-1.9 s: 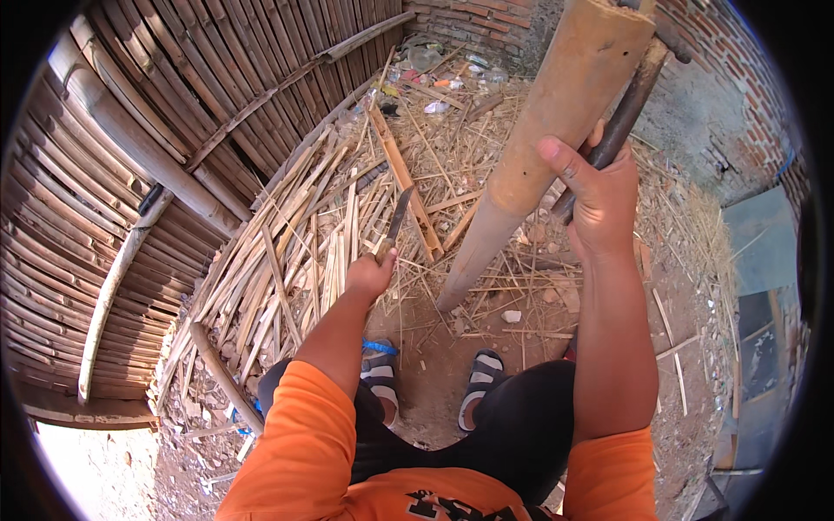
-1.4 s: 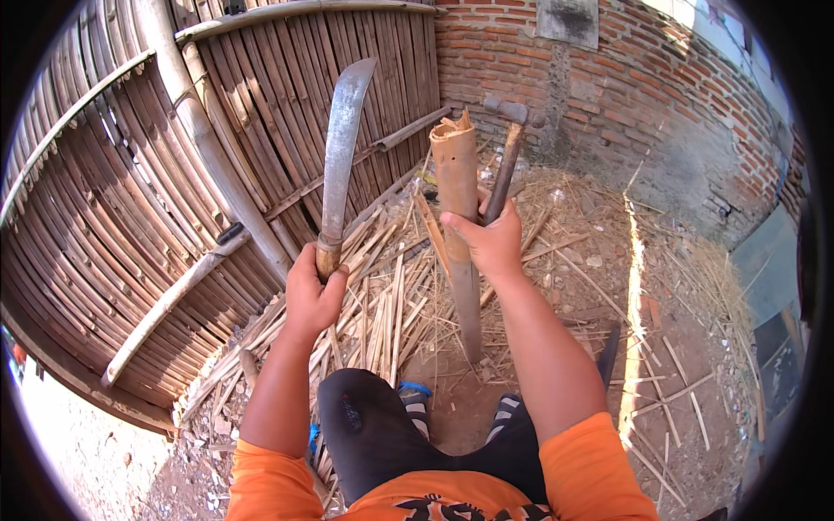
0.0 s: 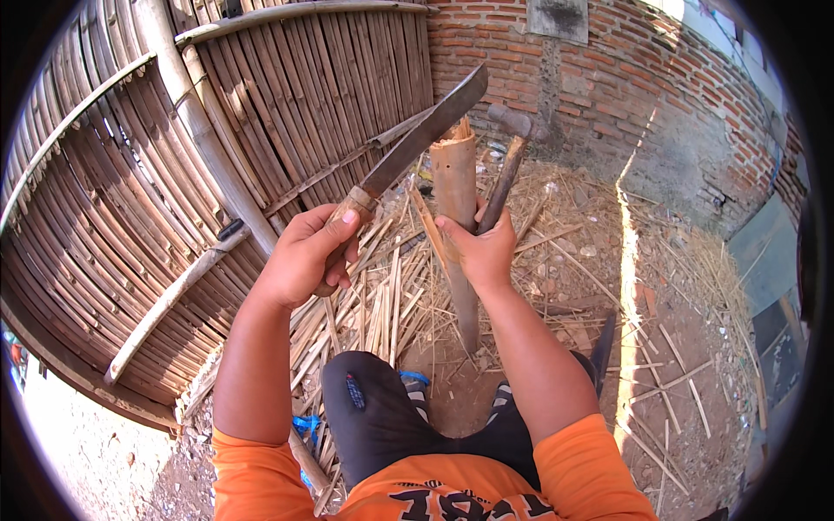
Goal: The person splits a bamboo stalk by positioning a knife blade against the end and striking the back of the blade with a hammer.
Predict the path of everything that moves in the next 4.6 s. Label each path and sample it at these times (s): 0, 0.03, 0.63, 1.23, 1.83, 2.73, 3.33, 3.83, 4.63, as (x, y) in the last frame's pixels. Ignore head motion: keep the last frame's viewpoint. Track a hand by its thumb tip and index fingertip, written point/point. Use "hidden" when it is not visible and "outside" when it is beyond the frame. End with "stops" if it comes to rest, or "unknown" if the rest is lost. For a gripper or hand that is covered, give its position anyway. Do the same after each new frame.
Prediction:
machete with wooden handle: (401, 156) (402, 157) (399, 148) (405, 142) (425, 139) (449, 145) (430, 138) (406, 143) (417, 138)
hammer with dark wooden handle: (508, 169) (508, 170) (508, 175) (522, 174) (586, 91) (620, 49) (556, 224) (495, 216) (536, 195)
thick bamboo stalk: (457, 232) (458, 232) (458, 231) (457, 233) (470, 235) (491, 246) (474, 246) (458, 242) (452, 232)
left hand: (353, 209)/(361, 228) (353, 209)/(361, 227) (340, 190)/(356, 208) (355, 174)/(340, 197) (378, 184)/(331, 199) (405, 186)/(353, 198) (380, 186)/(332, 201) (368, 180)/(324, 197) (381, 172)/(328, 188)
right hand: (440, 219)/(471, 201) (440, 220)/(471, 200) (438, 216)/(474, 199) (435, 217)/(475, 199) (622, 136)/(621, 129) (656, 86)/(645, 102) (497, 269)/(521, 250) (449, 270)/(475, 253) (525, 233)/(531, 244)

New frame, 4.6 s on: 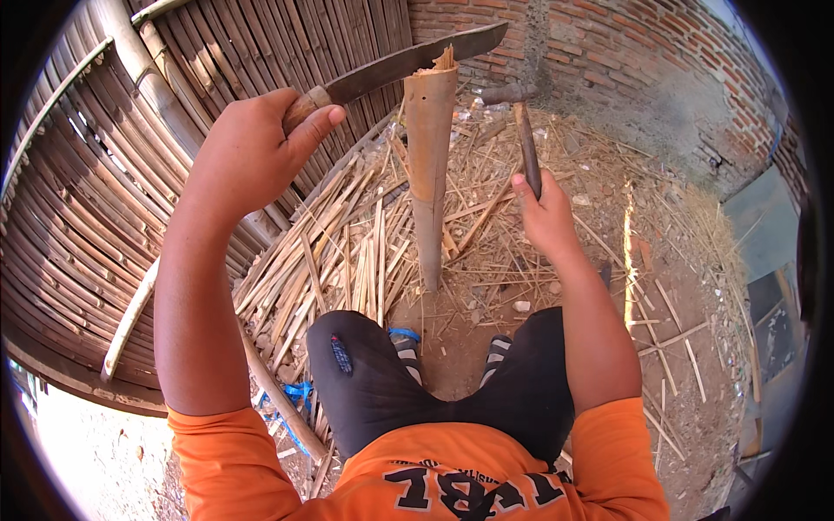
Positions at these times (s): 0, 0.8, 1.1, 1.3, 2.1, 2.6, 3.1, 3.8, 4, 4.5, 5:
machete with wooden handle: (380, 72) (399, 77) (400, 78) (384, 76) (381, 84) (367, 92) (368, 88) (360, 88) (369, 90) (360, 90) (369, 89)
hammer with dark wooden handle: (525, 137) (561, 50) (578, 20) (574, 20) outside (522, 61) outside outside (514, 56) (539, 9) (539, 36)
left hand: (339, 113)/(282, 139) (345, 123)/(292, 143) (348, 124)/(297, 139) (334, 122)/(285, 139) (332, 130)/(280, 150) (324, 131)/(273, 150) (326, 130)/(269, 150) (320, 131)/(264, 151) (325, 126)/(269, 145) (319, 130)/(265, 148) (318, 151)/(277, 137)
right hand: (514, 178)/(521, 191) (600, 69)/(597, 68) (607, 78)/(606, 78) (613, 72)/(610, 76) (606, 42)/(610, 65) (568, 83)/(583, 99) (592, 43)/(596, 63) (575, 50)/(578, 67) (554, 78)/(569, 99) (565, 60)/(582, 84) (561, 106)/(582, 93)

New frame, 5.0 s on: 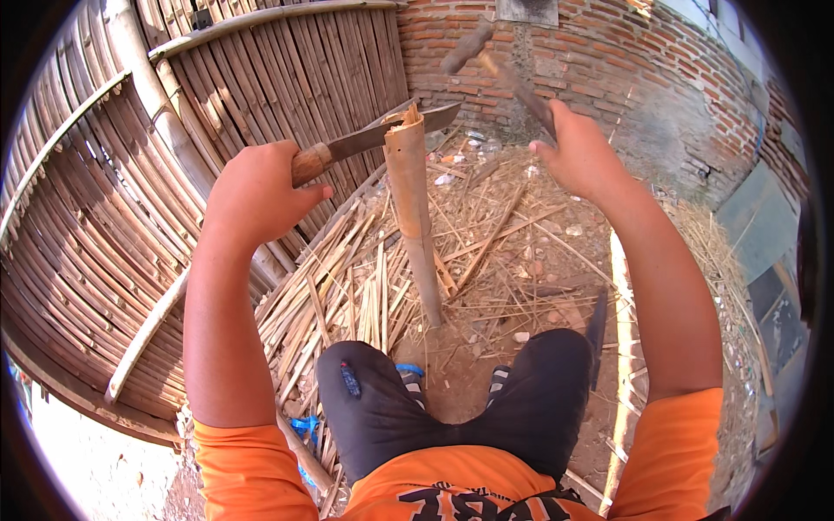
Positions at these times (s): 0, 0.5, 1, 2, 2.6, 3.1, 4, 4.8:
machete with wooden handle: (365, 139) (354, 142) (354, 147) (350, 155) (360, 152) (361, 150) (352, 158) (351, 158)
hammer with dark wooden handle: (508, 79) (475, 111) (497, 83) (469, 127) (528, 35) (434, 87) (410, 124) (431, 95)
left hand: (323, 193)/(288, 180) (301, 190)/(276, 182) (295, 193)/(274, 183) (292, 196)/(273, 186) (302, 194)/(283, 185) (302, 195)/(285, 184) (296, 203)/(284, 197) (293, 206)/(285, 200)
right hand: (532, 141)/(550, 127) (507, 153)/(524, 148) (529, 122)/(544, 121) (511, 154)/(522, 143) (522, 92)/(536, 97) (473, 157)/(489, 150) (475, 163)/(486, 153) (487, 144)/(498, 136)

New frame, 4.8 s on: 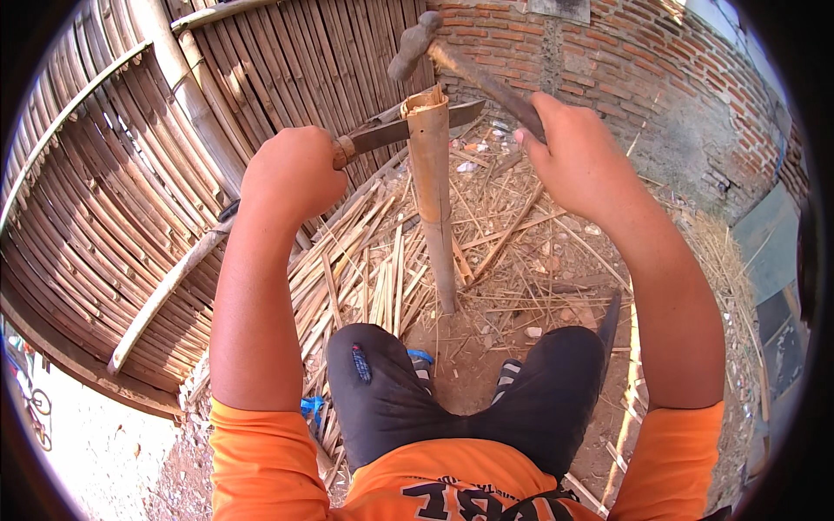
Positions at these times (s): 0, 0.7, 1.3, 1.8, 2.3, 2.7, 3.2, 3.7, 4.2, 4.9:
machete with wooden handle: (388, 133) (390, 135) (385, 136) (382, 137) (391, 138) (390, 140) (394, 143) (390, 146) (397, 146) (400, 151)
hammer with dark wooden handle: (477, 76) (452, 110) (476, 54) (445, 123) (476, 57) (474, 38) (433, 131) (502, 117) (533, 45) (515, 97)
left hand: (324, 177)/(316, 170) (349, 180)/(321, 180) unknown
right hand: (530, 131)/(541, 124) (516, 149)/(522, 140) (528, 136)/(523, 121) (516, 157)/(523, 151) (529, 114)/(534, 107) (518, 107)/(521, 95) (494, 155)/(505, 145) (546, 148)/(554, 137) (565, 98)/(571, 85) (554, 136)/(557, 125)

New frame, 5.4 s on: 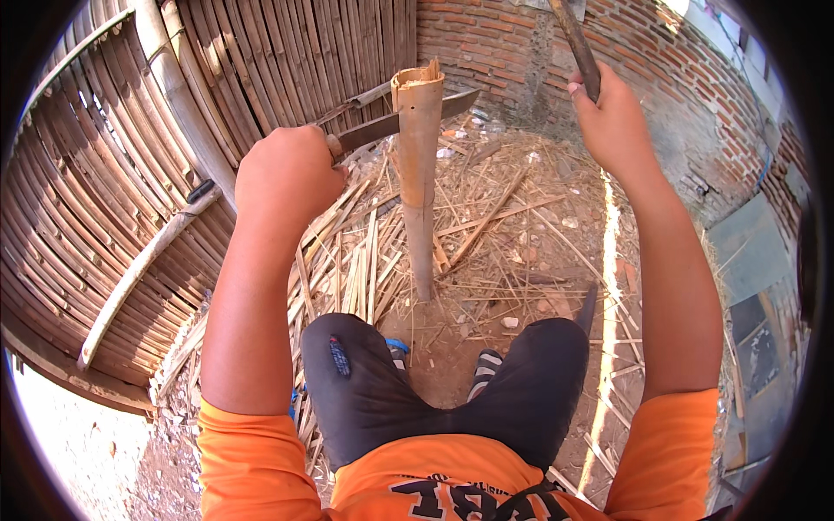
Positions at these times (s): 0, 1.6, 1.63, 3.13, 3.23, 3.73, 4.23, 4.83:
machete with wooden handle: (383, 126) (370, 133) (371, 133) (420, 117) (414, 119) (403, 119) (412, 118) (421, 128)
hammer with dark wooden handle: (571, 29) (503, 112) (510, 94) (541, 54) (467, 127) (481, 102) (530, 62) (462, 127)
thick bamboo stalk: (417, 186) (409, 188) (411, 187) (447, 183) (442, 184) (432, 184) (438, 181) (444, 186)
left hand: (341, 176)/(313, 169) (330, 179)/(298, 170) (332, 179)/(299, 169) (361, 149)/(333, 136) (357, 150)/(334, 140) (339, 146)/(326, 141) (348, 148)/(336, 142) (357, 158)/(344, 149)
right hand: (572, 101)/(574, 87) (548, 147)/(551, 133) (551, 138)/(555, 125) (542, 141)/(535, 147) (507, 166)/(512, 175) (523, 153)/(527, 164) (541, 139)/(540, 155) (508, 170)/(519, 182)

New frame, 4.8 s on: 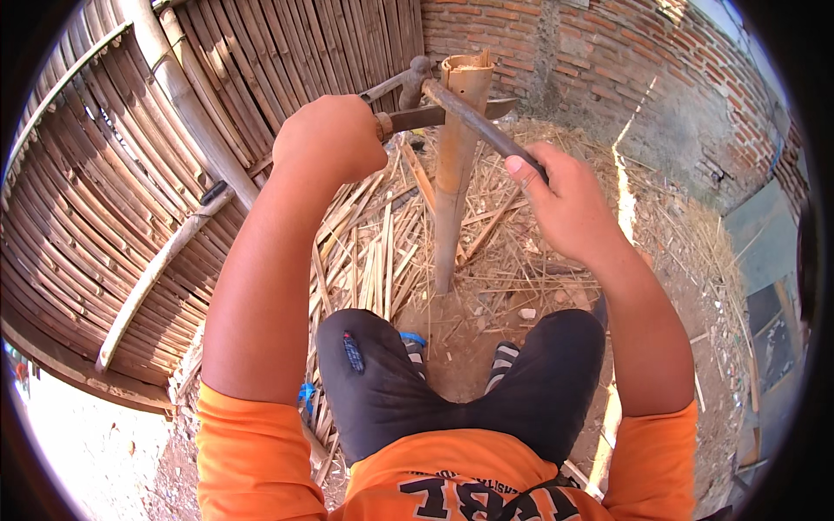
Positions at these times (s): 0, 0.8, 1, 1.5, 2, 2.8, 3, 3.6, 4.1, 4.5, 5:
hammer with dark wooden handle: (467, 115) (484, 91) (484, 109) (476, 108) (532, 50) (543, 50) (475, 126) (540, 50) (529, 71) (536, 62) (471, 137)
left hand: (362, 151)/(349, 143) (349, 151)/(341, 142) (354, 149)/(346, 140) (353, 152)/(344, 144) (365, 153)/(355, 147) (364, 152)/(354, 145) (365, 153)/(361, 146) (364, 157)/(358, 149) (369, 158)/(361, 151) stops
right hand: (515, 157)/(529, 169) (528, 157)/(536, 165) (525, 159)/(536, 165) (524, 148)/(538, 163) (546, 100)/(556, 122) (551, 104)/(554, 129) (520, 158)/(535, 173) (548, 110)/(549, 131) (534, 140)/(548, 158) (536, 126)/(553, 150) (506, 180)/(531, 196)

